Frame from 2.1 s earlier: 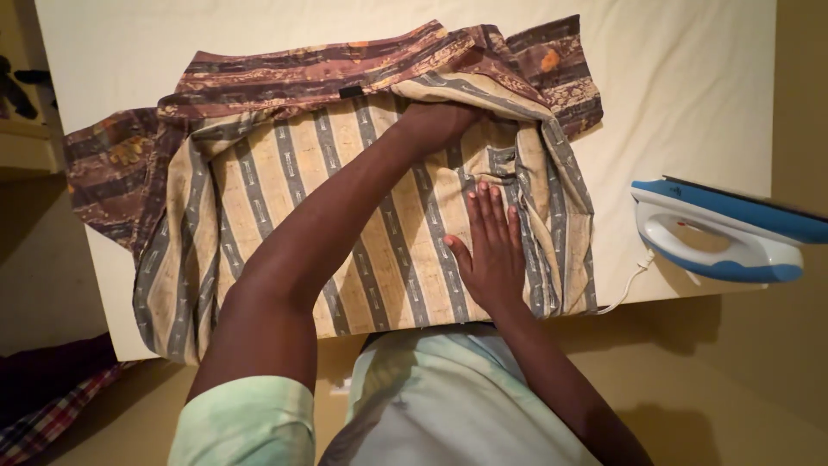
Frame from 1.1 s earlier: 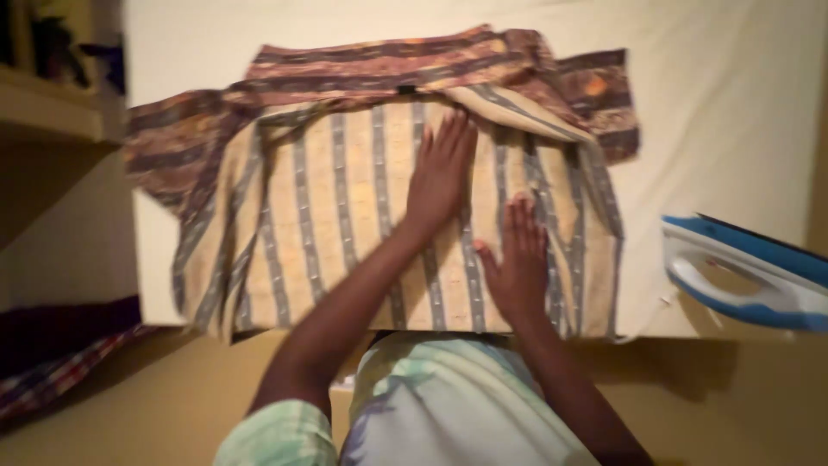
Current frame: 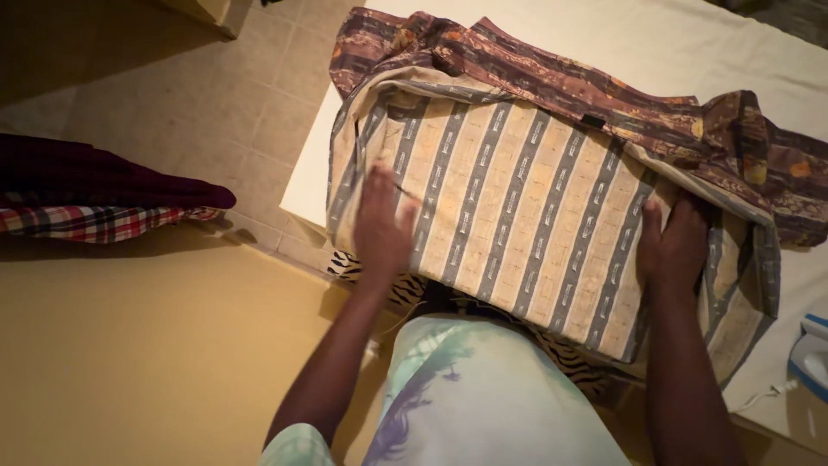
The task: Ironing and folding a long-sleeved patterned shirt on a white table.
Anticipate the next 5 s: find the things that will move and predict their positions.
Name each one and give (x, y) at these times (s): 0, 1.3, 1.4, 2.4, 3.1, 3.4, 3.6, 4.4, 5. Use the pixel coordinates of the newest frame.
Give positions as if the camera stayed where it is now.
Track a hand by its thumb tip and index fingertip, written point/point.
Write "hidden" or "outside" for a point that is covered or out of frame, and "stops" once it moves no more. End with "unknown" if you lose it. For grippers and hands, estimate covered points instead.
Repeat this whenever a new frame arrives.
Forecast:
patterned shirt with striped lining: (550, 194) (528, 190) (532, 192) (530, 206) (550, 211) (567, 226) stops
blue and white iron: (812, 356) (812, 356) (812, 356) (812, 356) (812, 356) (812, 356) (812, 356) outside (595, 325)
left hand: (410, 204)/(385, 165) (414, 180)/(391, 140) (448, 201)/(426, 161) (433, 244)/(408, 211) (362, 156)/(357, 139) (435, 219)/(435, 198) (510, 298)/(514, 280) (632, 363)/(639, 320) (453, 241)/(431, 208)
right hand: (649, 204)/(670, 200) (624, 273)/(669, 258) (586, 284)/(640, 262) (661, 342)/(685, 320) (631, 281)/(651, 261) (813, 436)/outside (822, 443)/outside outside (589, 321)/(610, 298)

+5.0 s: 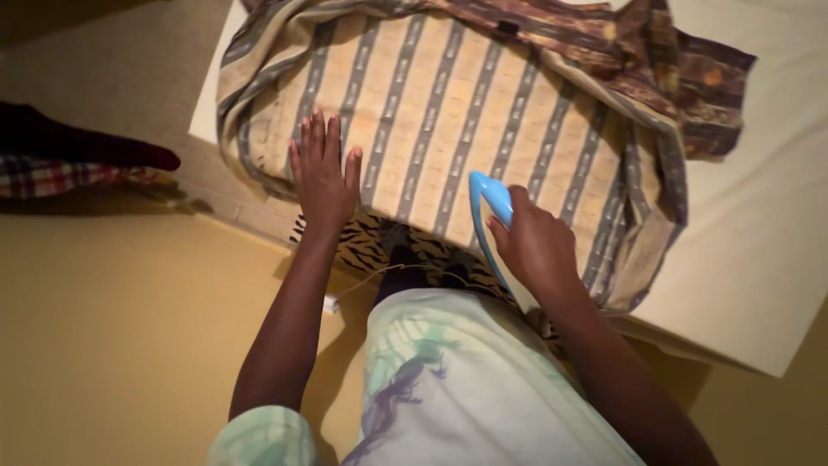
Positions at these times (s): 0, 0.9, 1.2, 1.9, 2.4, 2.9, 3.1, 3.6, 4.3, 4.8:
patterned shirt with striped lining: (468, 116) (468, 116) (459, 108) (451, 111) (462, 111) (478, 97) stops
blue and white iron: (507, 239) (378, 156) (369, 180) (357, 171) (368, 177) (452, 177) (459, 152) (518, 147) (505, 146) (430, 75)
left hand: (356, 150)/(331, 115) (259, 140)/(224, 130) (306, 195)/(295, 179) (282, 202)/(281, 178) (279, 201)/(279, 178) (254, 180)/(227, 167) (205, 125)/(198, 123) (385, 130)/(386, 106) (369, 72)/(341, 29) (292, 51)/(298, 23)
right hand: (488, 223)/(510, 199) (333, 161)/(334, 132) (329, 199)/(320, 163) (315, 184)/(311, 157) (326, 187)/(328, 161) (418, 172)/(424, 137) (423, 142)/(435, 106) (493, 133)/(511, 96) (476, 133)/(493, 95) (388, 52)/(401, 7)

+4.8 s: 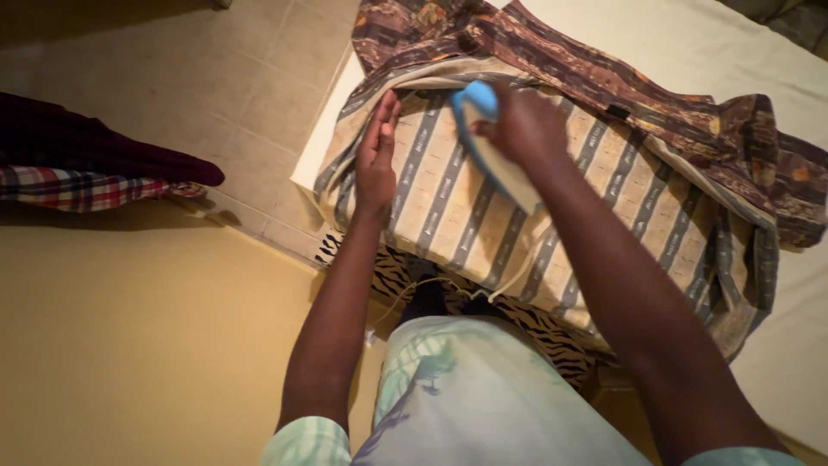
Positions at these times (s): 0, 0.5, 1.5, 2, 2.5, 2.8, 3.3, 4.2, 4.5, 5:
patterned shirt with striped lining: (563, 184) (563, 184) (563, 184) (563, 184) (563, 184) (556, 172) (548, 149) (515, 177) stops
blue and white iron: (498, 145) (437, 182) (560, 212) (594, 195) (572, 195) (555, 172) (569, 104) (512, 195) (579, 207) (616, 230)
left hand: (386, 123)/(389, 94) (334, 146)/(350, 118) (493, 196)/(482, 151) (522, 185)/(505, 139) (480, 136)/(466, 95) (480, 75)/(480, 61) (462, 81)/(473, 65) (461, 170)/(451, 122) (493, 150)/(486, 103) (533, 262)/(540, 214)
right hand: (471, 128)/(488, 88) (410, 172)/(422, 141) (550, 198)/(568, 166) (577, 183)/(597, 147) (557, 176)/(571, 155) (536, 157)/(555, 130) (555, 75)/(584, 41) (503, 173)/(529, 149) (568, 183)/(598, 175) (602, 216)/(630, 186)

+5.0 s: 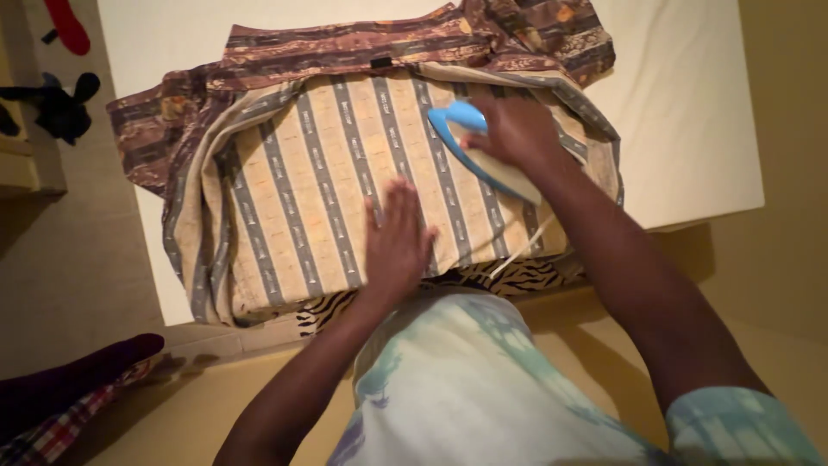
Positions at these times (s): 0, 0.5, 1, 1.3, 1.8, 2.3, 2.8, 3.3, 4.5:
blue and white iron: (483, 149) (599, 125) (728, 201) (726, 223) (521, 234) (594, 222) (600, 232) (591, 215) (605, 236)
left hand: (434, 228)/(408, 187) (551, 276)/(570, 244) (586, 266)/(602, 247) (594, 264)/(611, 246) (453, 208)/(417, 172) (422, 185)/(379, 152) (508, 202)/(484, 160) (475, 175)/(441, 134) (411, 149)/(369, 116)
right hand: (462, 147)/(467, 104) (575, 107)/(593, 62) (716, 189)/(739, 156) (717, 209)/(738, 183) (511, 227)/(516, 177) (583, 205)/(603, 162) (586, 210)/(609, 175) (581, 193)/(607, 160) (592, 219)/(616, 182)

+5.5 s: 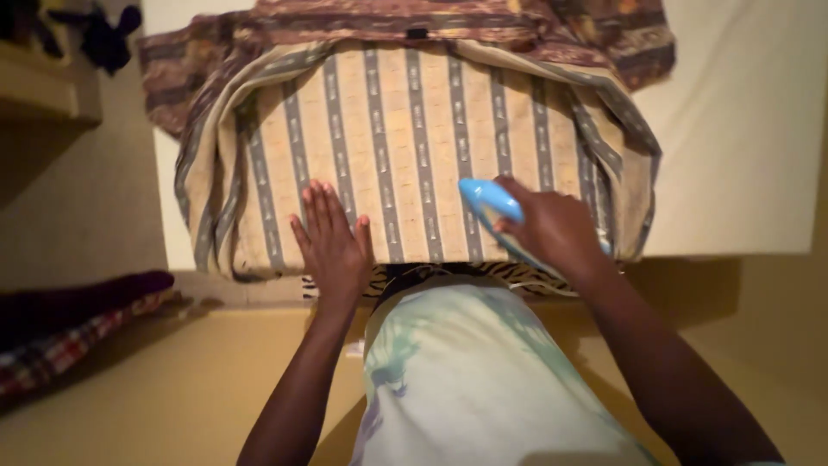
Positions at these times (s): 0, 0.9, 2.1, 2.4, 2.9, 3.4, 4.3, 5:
blue and white iron: (524, 227) (369, 240) (598, 188) (624, 220) (604, 199) (542, 196) (571, 158) (486, 158)
left hand: (362, 217)/(324, 184) (237, 232)/(208, 216) (542, 177)/(537, 129) (533, 130)/(516, 82) (544, 101)/(526, 70) (481, 135)/(457, 86) (434, 175)/(407, 133) (337, 171)/(295, 139)
right hand: (493, 227)/(496, 179) (345, 257)/(318, 227) (594, 157)/(635, 132) (621, 190)/(658, 174) (594, 174)/(629, 142) (533, 174)/(556, 145) (555, 131)/(584, 99) (467, 153)/(472, 110)

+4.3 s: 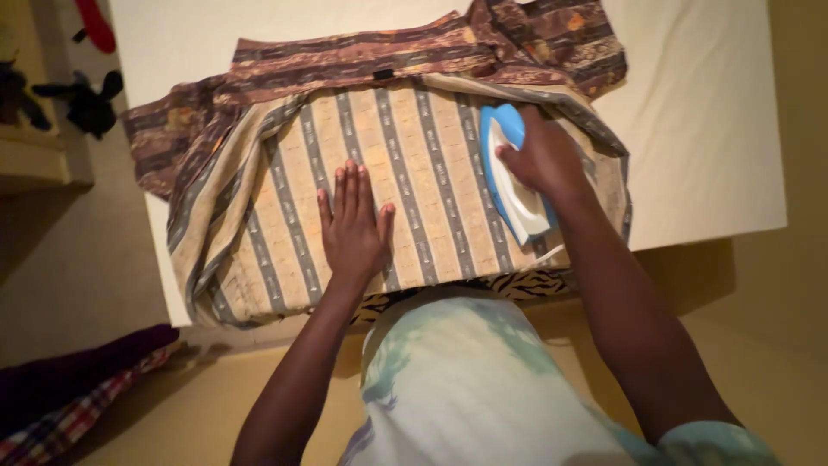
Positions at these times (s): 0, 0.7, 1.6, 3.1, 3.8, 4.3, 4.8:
blue and white iron: (517, 175) (436, 184) (336, 290) (448, 169) (501, 136) (456, 126) (410, 179)
left hand: (388, 206)/(359, 169) (296, 212)/(251, 187) (179, 282)/(221, 246) (381, 180)/(353, 140) (404, 78)/(398, 67) (375, 79)/(382, 56) (340, 173)/(308, 139)
right hand: (499, 152)/(521, 119) (417, 182)/(417, 142) (321, 312)/(292, 280) (430, 155)/(446, 112) (479, 116)/(498, 71) (436, 116)/(446, 64) (382, 179)/(387, 142)

